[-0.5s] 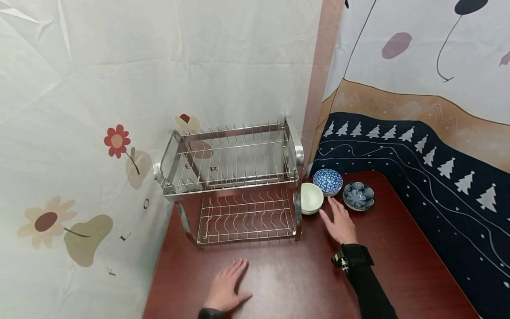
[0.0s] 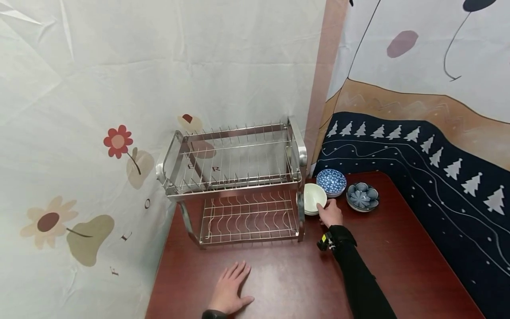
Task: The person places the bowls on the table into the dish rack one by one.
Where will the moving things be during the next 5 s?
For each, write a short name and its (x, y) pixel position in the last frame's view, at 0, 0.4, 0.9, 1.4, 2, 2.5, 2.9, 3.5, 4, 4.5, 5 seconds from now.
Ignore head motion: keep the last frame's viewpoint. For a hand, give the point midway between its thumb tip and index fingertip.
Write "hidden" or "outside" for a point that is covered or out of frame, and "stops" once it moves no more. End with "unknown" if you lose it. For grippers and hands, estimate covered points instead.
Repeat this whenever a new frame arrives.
white bowl: (315, 197) (315, 197) (319, 197) (334, 198) (341, 206) (334, 227) (317, 249) (314, 250) (300, 251) (294, 254) (290, 253)
left hand: (253, 286) (253, 285) (253, 286) (253, 286) (253, 286) (253, 285) (253, 286) (254, 274) (284, 247) (288, 252) (282, 250)
right hand: (325, 205) (327, 201) (335, 200) (349, 200) (353, 209) (347, 228) (331, 246) (327, 246) (313, 246) (308, 247) (301, 243)

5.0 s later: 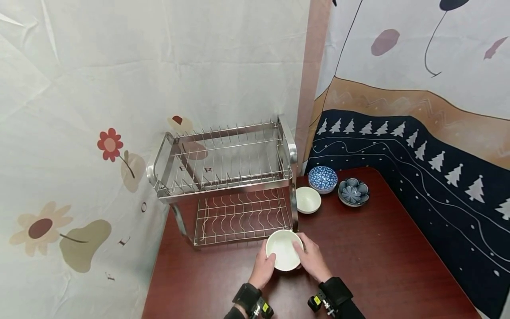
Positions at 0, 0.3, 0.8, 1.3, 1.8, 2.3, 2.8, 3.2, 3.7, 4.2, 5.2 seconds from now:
white bowl: (284, 250) (275, 247) (261, 245) (254, 243) (252, 240) (239, 222) (218, 194) (208, 188) (203, 190) (207, 193) (209, 192)
left hand: (276, 248) (266, 246) (251, 244) (243, 242) (242, 239) (230, 222) (210, 191) (203, 189) (201, 193) (206, 195) (207, 196)
right hand: (295, 240) (310, 231) (334, 233) (337, 240) stops

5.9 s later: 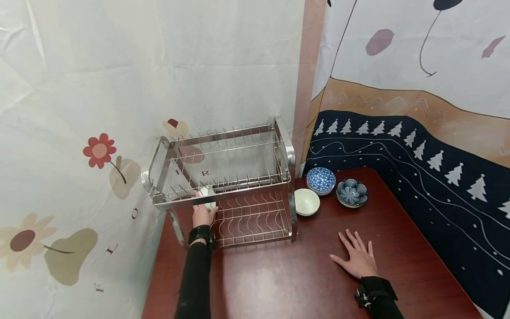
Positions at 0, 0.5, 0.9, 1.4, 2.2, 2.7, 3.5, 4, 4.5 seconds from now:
left hand: (205, 199) (211, 207) (224, 229) (229, 262) (236, 276) stops
right hand: (337, 247) (337, 247) (338, 247) (337, 247) (337, 247) (332, 221) (317, 202) (318, 208) (327, 210)

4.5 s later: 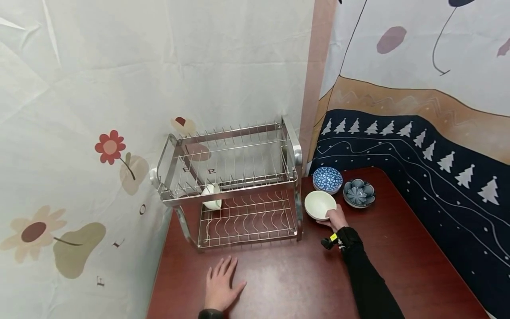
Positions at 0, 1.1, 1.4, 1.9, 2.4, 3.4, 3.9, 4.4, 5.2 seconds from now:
white bowl: (320, 205) (334, 236) (335, 243) (331, 244) (315, 247) (295, 253) (293, 252) (280, 249) (248, 246)
right hand: (334, 210) (349, 237) (350, 243) (346, 243) (328, 245) (305, 251) (303, 251) (300, 241) (337, 240)

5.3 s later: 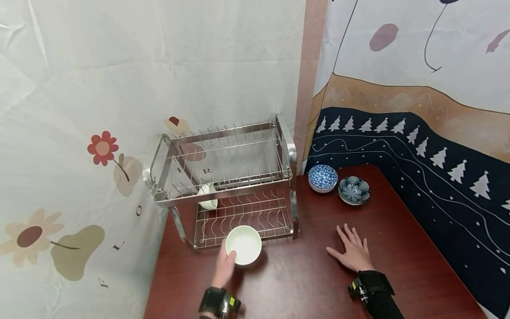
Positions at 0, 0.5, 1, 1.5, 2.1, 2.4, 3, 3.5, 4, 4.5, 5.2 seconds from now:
white bowl: (243, 245) (244, 246) (239, 232) (226, 210) (225, 198) stops
left hand: (232, 245) (232, 246) (230, 229) (220, 206) (223, 192) (225, 191) (227, 193) (225, 192) (225, 193) (231, 197) (238, 247)

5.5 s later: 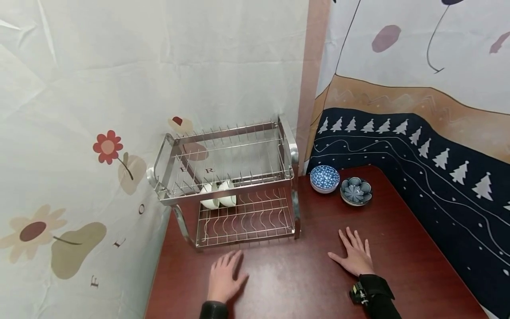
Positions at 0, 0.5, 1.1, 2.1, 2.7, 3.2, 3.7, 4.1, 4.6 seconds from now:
dark blue flower-patterned bowls: (356, 191) (356, 191) (356, 191) (356, 192) (359, 204) (358, 204) (350, 213) (346, 217) (347, 216)
right hand: (336, 244) (336, 244) (341, 240) (372, 203) (373, 209) (371, 209) (365, 214) (360, 215) (361, 209)

